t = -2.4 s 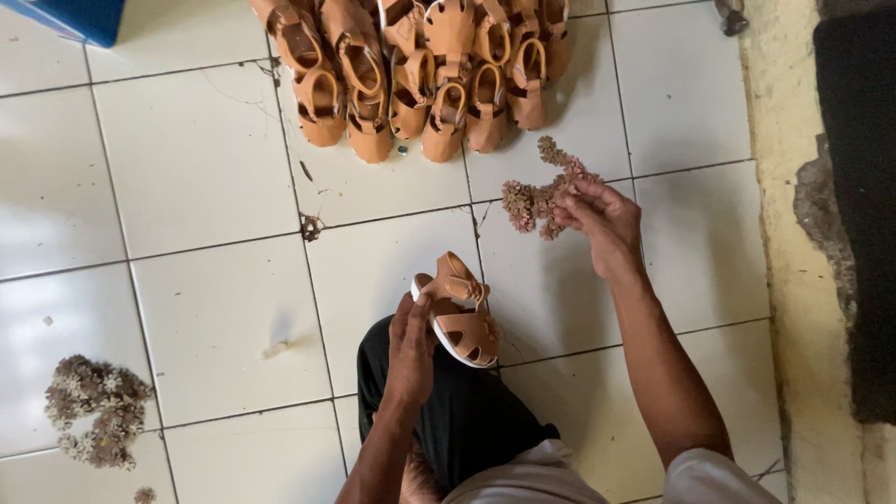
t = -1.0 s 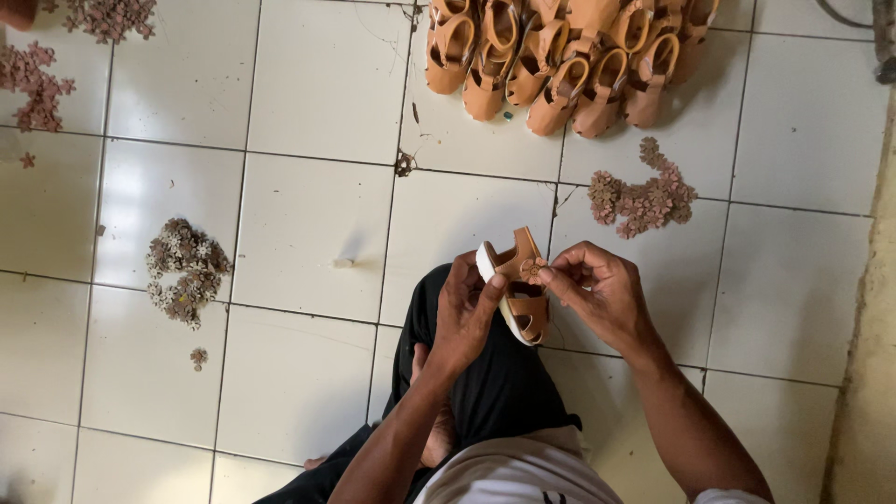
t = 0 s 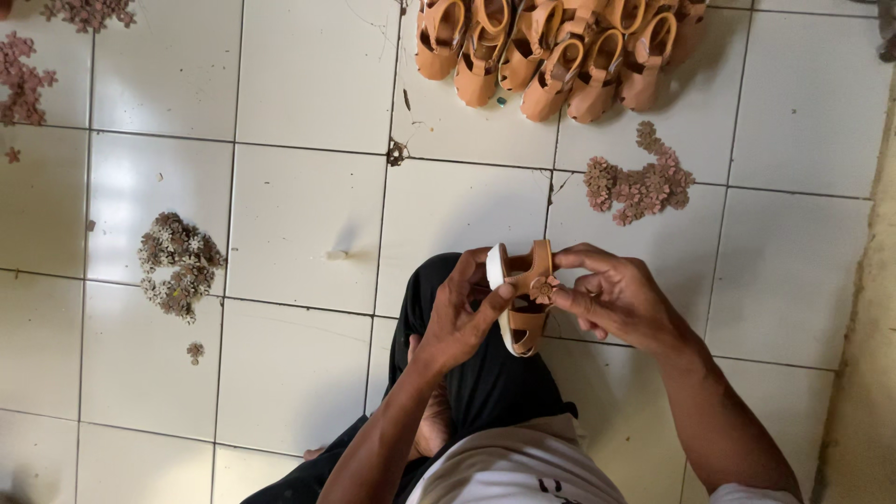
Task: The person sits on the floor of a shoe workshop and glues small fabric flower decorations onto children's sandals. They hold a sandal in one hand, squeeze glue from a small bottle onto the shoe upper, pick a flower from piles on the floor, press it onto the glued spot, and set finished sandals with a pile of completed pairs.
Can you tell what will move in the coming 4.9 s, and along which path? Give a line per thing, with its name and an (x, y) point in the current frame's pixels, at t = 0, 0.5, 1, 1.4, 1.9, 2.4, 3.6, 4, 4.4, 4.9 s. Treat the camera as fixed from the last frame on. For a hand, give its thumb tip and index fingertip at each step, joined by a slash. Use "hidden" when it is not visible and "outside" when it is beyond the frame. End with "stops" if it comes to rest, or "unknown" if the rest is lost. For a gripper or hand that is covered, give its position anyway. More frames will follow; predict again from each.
tan child's sandal with white sole: (522, 295) (502, 309) (410, 332) (376, 362) (330, 388) (314, 403) (281, 415) (252, 445) (242, 451) (212, 412)
pinkish-brown fabric flower: (543, 288) (521, 299) (431, 318) (393, 351) (355, 373) (305, 373) (250, 410) (223, 448) (211, 456) (185, 420)
left hand: (512, 285)/(502, 256) (494, 298)/(481, 268) (392, 323)/(384, 293) (357, 357)/(350, 322) (306, 402)/(297, 358) (271, 402)/(289, 375) (229, 434)/(266, 387) (202, 460)/(239, 417) (195, 463)/(224, 424) (168, 424)/(196, 385)
right hand: (555, 296)/(546, 267) (518, 303)/(505, 282) (439, 326)/(435, 323) (401, 358)/(387, 348) (360, 380)/(354, 380) (316, 387)/(312, 374) (374, 355)/(384, 369) (358, 393)/(377, 401) (370, 351)/(390, 363) (323, 264)/(322, 226)

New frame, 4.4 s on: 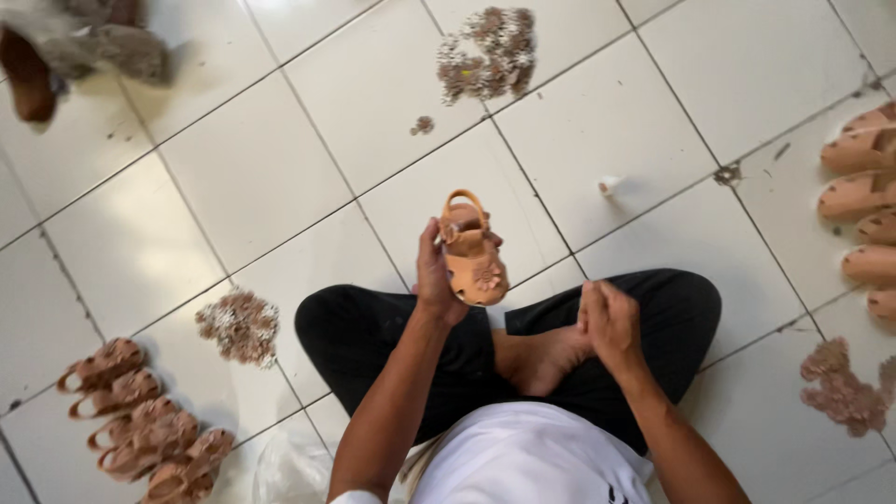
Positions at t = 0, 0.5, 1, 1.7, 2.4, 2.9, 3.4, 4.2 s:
tan child's sandal with white sole: (472, 252) (480, 203) (484, 198) (504, 236) (478, 226) (473, 229) (475, 230) (483, 234)
small white glue bottle: (608, 186) (614, 186) (593, 209) (571, 286) (611, 289) (600, 308) (581, 307) (587, 312)
pinkish-brown fabric flower: (448, 230) (456, 184) (461, 180) (482, 214) (449, 205) (429, 209) (430, 211) (438, 214)
left hand: (432, 220)/(484, 221) (442, 172)/(492, 172) (443, 171)/(493, 167) (459, 209)/(512, 203) (438, 211)/(482, 200) (435, 219)/(480, 207) (441, 218)/(483, 205) (450, 219)/(495, 210)
right hand: (584, 286)/(583, 309) (592, 187)/(626, 165) (586, 215)/(594, 210) (572, 298)/(563, 276) (620, 299)/(609, 281) (603, 315)/(615, 298) (580, 311)/(593, 294) (587, 317)/(603, 305)

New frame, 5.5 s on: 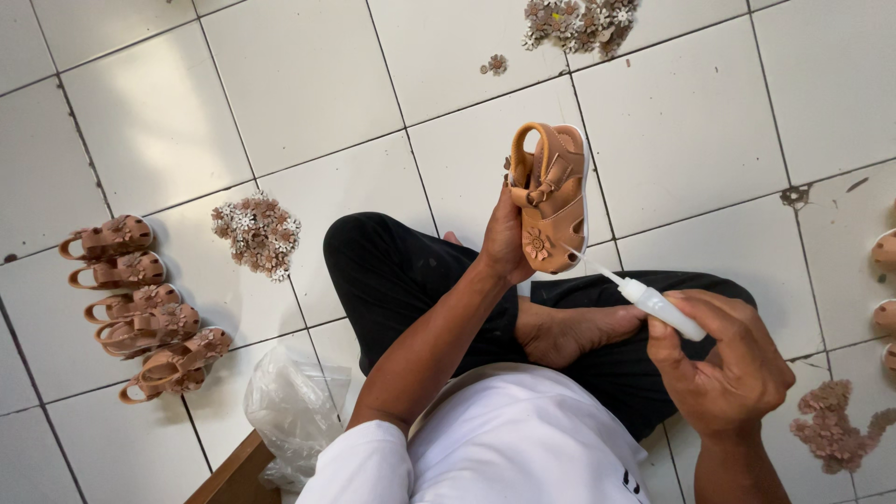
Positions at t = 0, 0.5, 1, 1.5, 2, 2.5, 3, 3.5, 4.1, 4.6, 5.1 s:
tan child's sandal with white sole: (552, 200) (550, 203) (546, 203) (505, 185) (495, 170) (510, 176) (505, 182) (500, 188) (341, 251) (145, 371) (197, 337)
small white glue bottle: (659, 307) (655, 303) (657, 304) (721, 211) (682, 187) (673, 183) stops
left hand: (524, 177)/(571, 177) (524, 180)/(571, 179) (516, 177)/(568, 179) (482, 166)/(521, 163) (474, 154)/(502, 149) (479, 161)/(521, 156) (475, 170)/(513, 164) (467, 172)/(509, 167) (298, 252)/(339, 224) (122, 385)/(141, 349) (178, 349)/(182, 325)
right hand: (658, 308)/(683, 294) (655, 306)/(678, 295) (657, 309)/(682, 296) (713, 219)/(726, 211) (668, 170)/(688, 180) (695, 252)/(699, 253) (687, 264)/(690, 268) (684, 263)/(688, 265) (710, 252)/(716, 247) unknown

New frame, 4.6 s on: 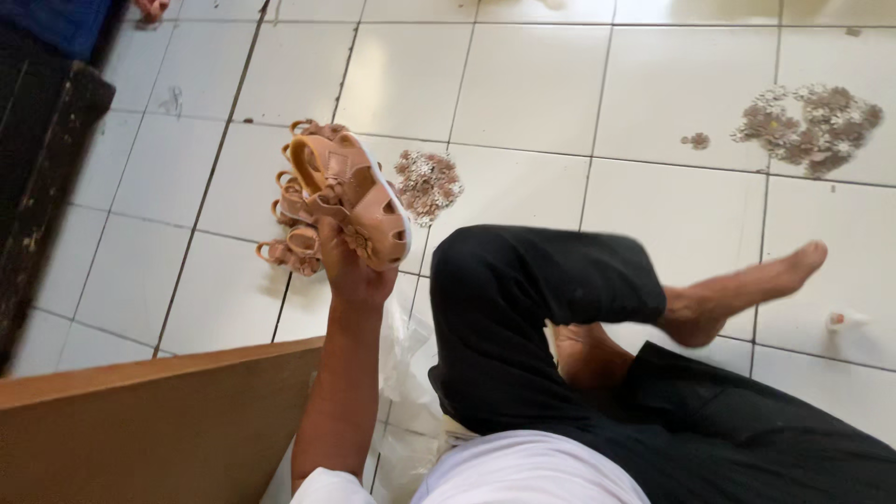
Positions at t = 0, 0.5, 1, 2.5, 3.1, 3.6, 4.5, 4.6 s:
tan child's sandal with white sole: (350, 197) (356, 222) (368, 226) (543, 192) (642, 215) (644, 215) (672, 270) (670, 277)
pinkish-brown fabric flower: hidden hidden hidden (608, 203) (687, 227) (676, 232) (659, 308) (659, 315)
left hand: (332, 197)/(360, 179) (338, 223)/(352, 207) (346, 232)/(373, 214) (517, 181)/(552, 176) (607, 196)/(651, 196) (607, 194)/(651, 198) (667, 219)/(680, 256) (669, 225)/(679, 263)

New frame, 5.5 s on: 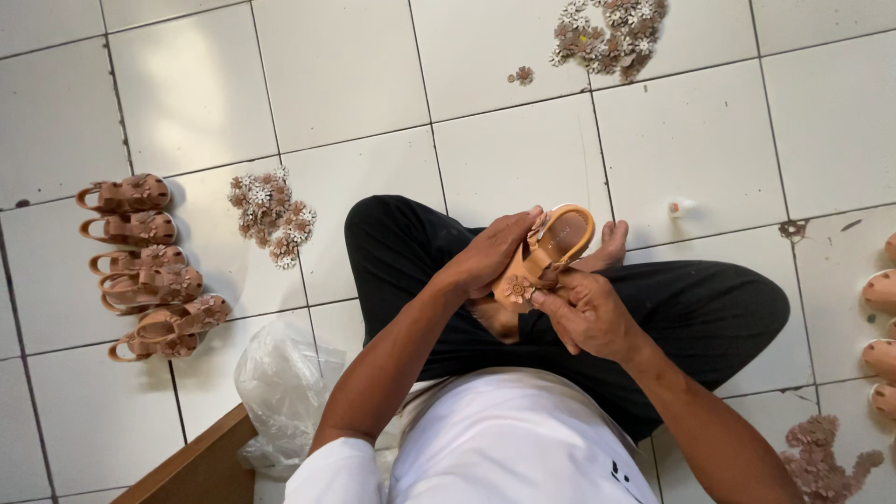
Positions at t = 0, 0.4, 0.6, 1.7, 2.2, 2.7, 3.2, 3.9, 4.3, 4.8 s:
tan child's sandal with white sole: (543, 259) (538, 254) (528, 231) (564, 186) (568, 200) (589, 215) (570, 173) (592, 144) (591, 190) (568, 206)
small white glue bottle: (678, 209) (678, 209) (678, 209) (678, 209) (678, 209) (678, 209) (678, 209) (726, 201) (747, 307) (705, 314)
pinkish-brown fabric flower: hidden hidden hidden hidden hidden hidden hidden hidden (568, 173) (550, 193)
pinkish-brown fabric flower: (533, 297) (513, 289) (510, 267) (579, 224) (578, 243) (594, 253) (588, 200) (625, 171) (636, 190) (619, 206)
left hand: (537, 207)/(552, 238) (536, 206)/(573, 230) (526, 183)/(550, 216) (535, 158)/(586, 160) (543, 164)/(592, 183) (573, 169)/(596, 199) (545, 148)/(584, 154) (568, 154)/(571, 125) (572, 217)/(569, 169) (555, 240)/(538, 179)
right hand: (536, 296)/(530, 298) (526, 289)/(523, 297) (524, 272)/(516, 261) (637, 238)/(637, 213) (615, 241)/(625, 212) (605, 257)/(593, 239) (716, 226)/(740, 209) (710, 207)/(718, 202) (748, 314)/(743, 293) (698, 313)/(722, 303)

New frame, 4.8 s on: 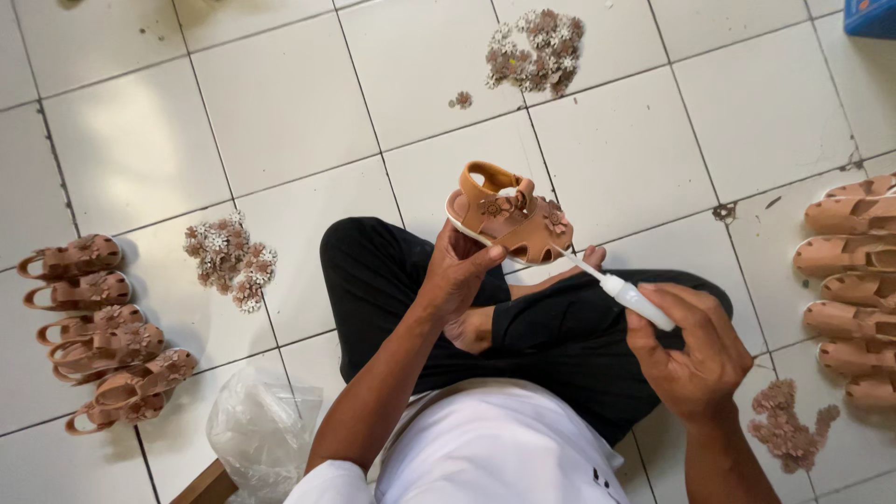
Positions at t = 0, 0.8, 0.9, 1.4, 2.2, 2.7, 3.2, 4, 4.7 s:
tan child's sandal with white sole: (510, 217) (501, 209) (501, 209) (502, 207) (502, 206) (501, 207) (469, 195) (449, 183) (621, 233)
small white glue bottle: (636, 301) (607, 259) (606, 258) (608, 253) (610, 251) (610, 244) (624, 186) (613, 168) (665, 195)
pinkish-brown fabric flower: (491, 207) (485, 200) (485, 200) (486, 199) (485, 197) (484, 198) (446, 184) (541, 196) (616, 206)
pinkish-brown fabric flower: (554, 211) (541, 201) (542, 200) (543, 200) (544, 199) (542, 200) (508, 185) hidden hidden
left hand: (500, 250)/(480, 195) (493, 238)/(476, 193) (494, 237)/(478, 192) (495, 237)/(480, 193) (494, 233)/(476, 188) (494, 234)/(477, 189) (462, 220)/(450, 185) (436, 205)/(433, 183) (612, 250)/(615, 224)
right hand: (633, 301)/(651, 289) (608, 267)/(621, 252) (608, 267)/(621, 252) (611, 262)/(625, 249) (607, 264)/(625, 249) (607, 258)/(623, 243) (622, 201)/(625, 190) (606, 182)/(629, 165) (717, 432)/(709, 436)

